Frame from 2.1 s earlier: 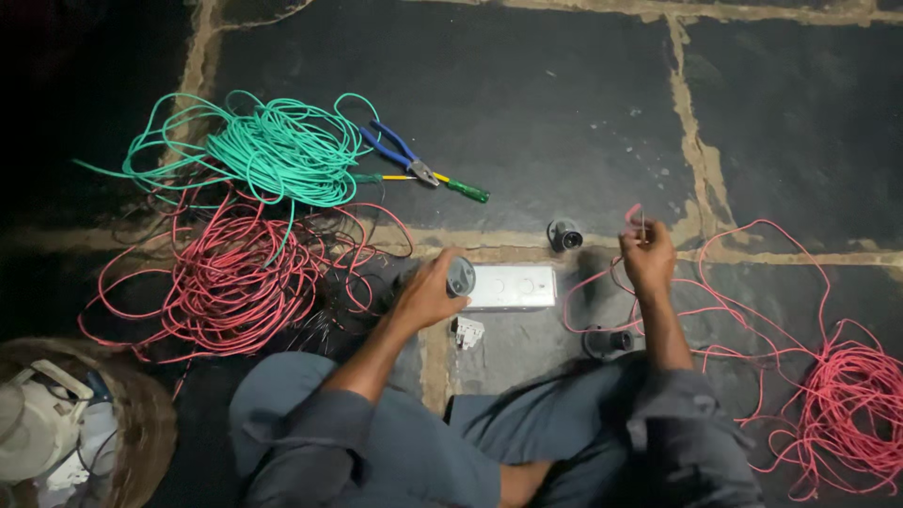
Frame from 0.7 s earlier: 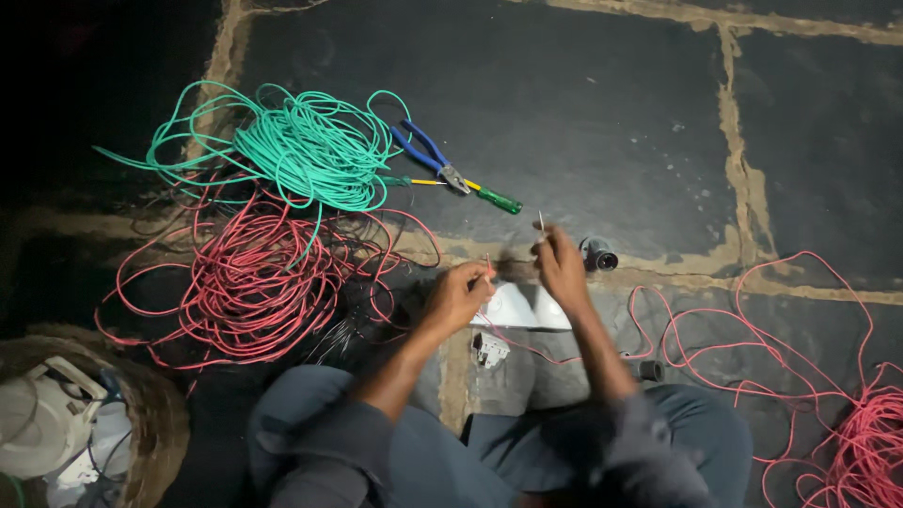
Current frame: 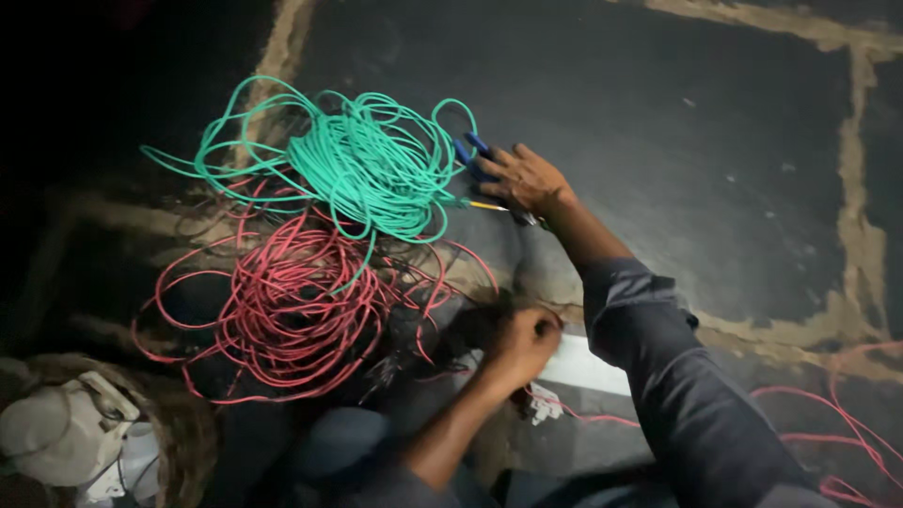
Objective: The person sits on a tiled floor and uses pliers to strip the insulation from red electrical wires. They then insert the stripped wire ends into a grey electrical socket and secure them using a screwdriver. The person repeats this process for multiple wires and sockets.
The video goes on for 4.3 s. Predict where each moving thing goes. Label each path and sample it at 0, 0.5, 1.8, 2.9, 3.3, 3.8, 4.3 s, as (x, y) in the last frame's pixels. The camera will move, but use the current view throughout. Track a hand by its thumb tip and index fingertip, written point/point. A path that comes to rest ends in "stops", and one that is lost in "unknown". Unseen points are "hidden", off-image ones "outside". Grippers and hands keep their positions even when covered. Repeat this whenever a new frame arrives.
blue-handled pliers: (494, 175) (556, 199) (621, 398) (608, 379) (606, 380) (605, 384) (611, 399)
long red wire: (593, 418) (598, 415) (683, 405) (686, 413) stops
left hand: (554, 330)/(556, 326) (530, 307)/(533, 303) (548, 334)/(544, 328) (557, 355)/(556, 343) (563, 362)/(566, 352) (562, 362)/(563, 354) (569, 369)/(573, 361)
right hand: (502, 196)/(484, 189) (560, 211)/(553, 185) (603, 413)/(599, 390) (583, 396)/(600, 368) (580, 396)/(597, 367) (580, 394)/(613, 375) (594, 401)/(617, 371)

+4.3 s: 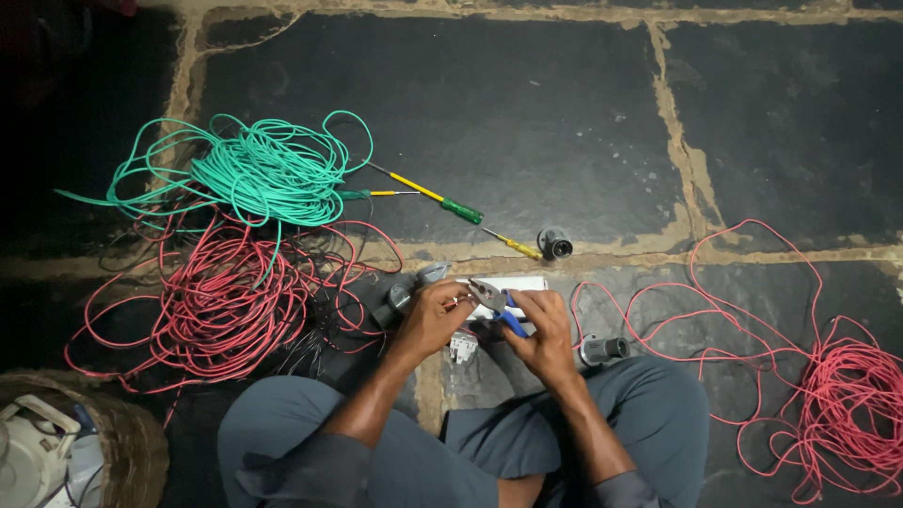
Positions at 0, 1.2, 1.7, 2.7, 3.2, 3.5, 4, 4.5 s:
blue-handled pliers: (502, 308) (493, 317) (462, 355) (572, 303) (516, 307) (495, 321) (488, 318) (509, 315)
long red wire: (574, 313) (573, 343) (535, 350) (494, 281) (476, 267) (474, 269) (464, 284) (462, 289)
left hand: (475, 302)/(478, 296) (446, 284)/(468, 307) (443, 277)/(449, 299) (406, 237)/(414, 268) (398, 237)/(407, 267) (403, 239)/(413, 269) (407, 249)/(416, 265) (409, 248)/(419, 260)
right hand: (504, 326)/(512, 292) (484, 337)/(487, 295) (444, 375)/(448, 341) (550, 305)/(566, 279) (498, 311)/(509, 281) (475, 325)/(486, 289) (490, 335)/(486, 289) (502, 301)/(499, 289)

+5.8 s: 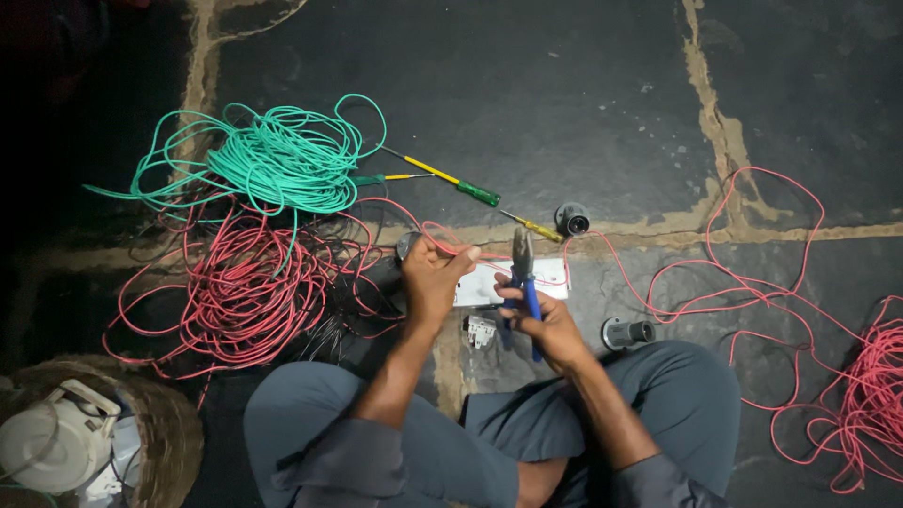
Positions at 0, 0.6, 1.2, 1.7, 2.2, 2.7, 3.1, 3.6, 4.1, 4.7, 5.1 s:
blue-handled pliers: (526, 285) (517, 289) (514, 288) (517, 290) (513, 288) (512, 289) (512, 290) (515, 290) (521, 301) (521, 308) (473, 345)
long red wire: (494, 262) (494, 269) (490, 275) (494, 267) (498, 267) (499, 266) (498, 265) (495, 270) (498, 278) (490, 298) (516, 308)
left hand: (472, 250)/(456, 241) (484, 257)/(464, 253) (490, 259)/(469, 259) (496, 271)/(472, 269) (496, 268)/(494, 266) (495, 268)/(488, 272) (493, 271)/(487, 275) (494, 272)/(488, 275) (496, 282)/(491, 281) (466, 264)/(478, 293) (443, 248)/(457, 279)
right hand: (518, 329)/(503, 295) (503, 320)/(497, 288) (504, 306)/(495, 304) (505, 308)/(506, 315) (504, 309)/(498, 305) (503, 309)/(492, 298) (504, 310)/(498, 301) (507, 310)/(509, 318) (527, 298)/(522, 265) (504, 321)/(507, 295) (458, 360)/(461, 333)

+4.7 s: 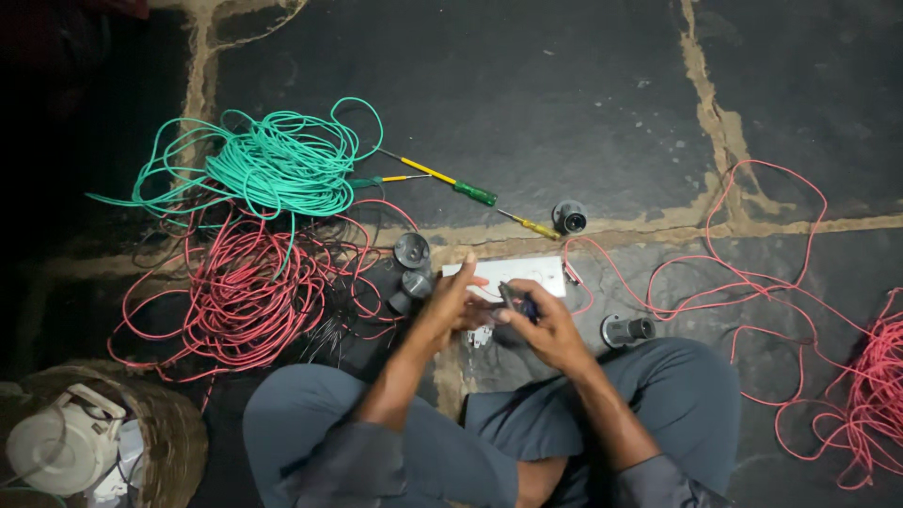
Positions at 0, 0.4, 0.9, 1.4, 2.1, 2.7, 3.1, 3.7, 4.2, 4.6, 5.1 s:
blue-handled pliers: (519, 303) (471, 342) (427, 386) (601, 240) (624, 240) stops
small yellow screwdriver: (533, 226) (533, 226) (533, 226) (533, 226) (533, 226) (533, 226) (533, 226) (533, 226) (533, 226) (533, 226) (513, 214)
grey round socket: (411, 251) (411, 251) (411, 251) (411, 251) (411, 251) (411, 251) (411, 251) (411, 251) (417, 238) (418, 237) (433, 240)
long red wire: (488, 294) (515, 303) (506, 262) (503, 264) (510, 279) (480, 273) (542, 307) (558, 323) (524, 334) (502, 335) (482, 348)
left hand: (464, 260)/(476, 288) (441, 243)/(456, 275) (388, 194)/(403, 224) (423, 208)/(433, 241) (406, 214)/(422, 250) (444, 229)/(451, 260) (505, 274)/(510, 336) (400, 268)/(389, 240) (417, 262)/(416, 217) (428, 251)/(410, 209) (467, 269)/(437, 212)
right hand: (502, 317)/(505, 291) (456, 357)/(458, 329) (426, 404)/(429, 383) (576, 238)/(592, 225) (605, 233)/(611, 215) (472, 327)/(459, 305) (573, 266)/(559, 263) (536, 279)/(534, 271) (515, 292)/(509, 279) (495, 298)/(495, 288) (522, 229)/(522, 217)

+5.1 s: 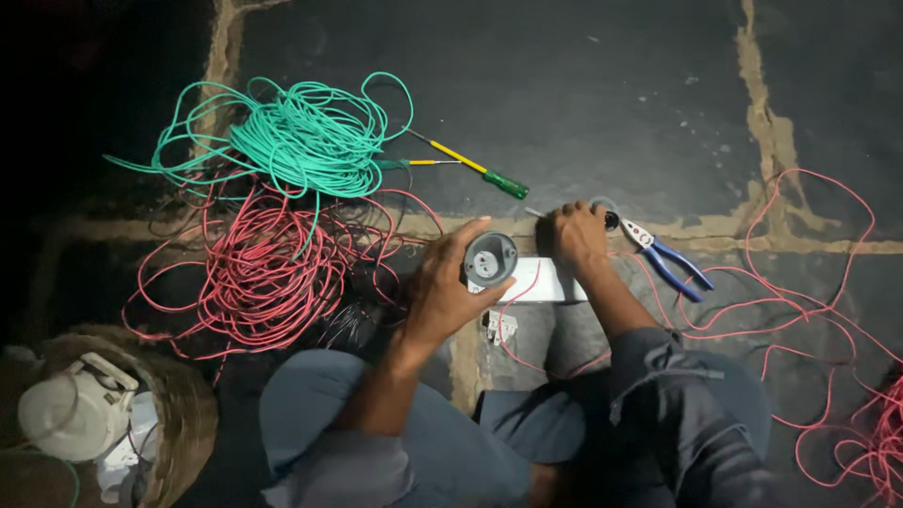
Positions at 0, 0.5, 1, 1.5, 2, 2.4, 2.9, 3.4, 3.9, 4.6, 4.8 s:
small yellow screwdriver: (556, 222) (596, 235) (596, 265) (601, 275) (591, 273) (589, 273) (586, 277) (588, 284) (592, 275) (583, 272) (587, 270)
grey round socket: (488, 260) (498, 259) (503, 263) (506, 267) (519, 280) stops
left hand: (509, 282)/(484, 220) (515, 283)/(494, 222) (515, 287)/(493, 239) (520, 293)/(497, 244) (526, 305)/(513, 254) (526, 305)/(516, 257) (523, 307)/(514, 257) (520, 315)/(514, 260) (528, 313)/(519, 258) stops
right hand: (557, 232)/(557, 219) (594, 248)/(581, 238) (582, 281)/(581, 248) (591, 282)/(586, 262) (570, 278)/(587, 257) (564, 277)/(581, 258) (558, 282)/(573, 262) (561, 288)/(568, 269) (576, 278)/(584, 248) (578, 273)/(589, 244) (581, 276)/(592, 237)

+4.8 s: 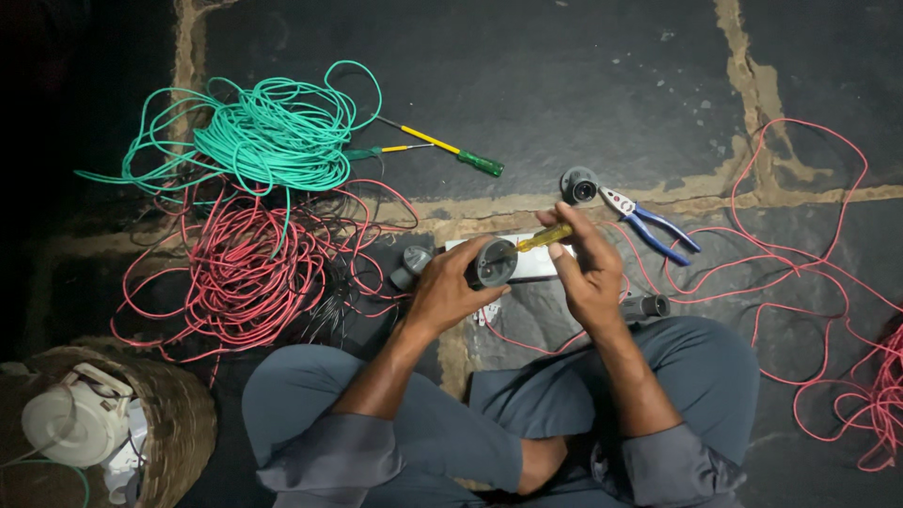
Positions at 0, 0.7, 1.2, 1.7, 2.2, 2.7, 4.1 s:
right hand: (553, 249)/(560, 210) (553, 241)/(560, 213) (543, 251)/(555, 218) (539, 252)/(563, 208) (548, 250)/(579, 208) (536, 261)/(558, 225) (540, 259)/(542, 234)

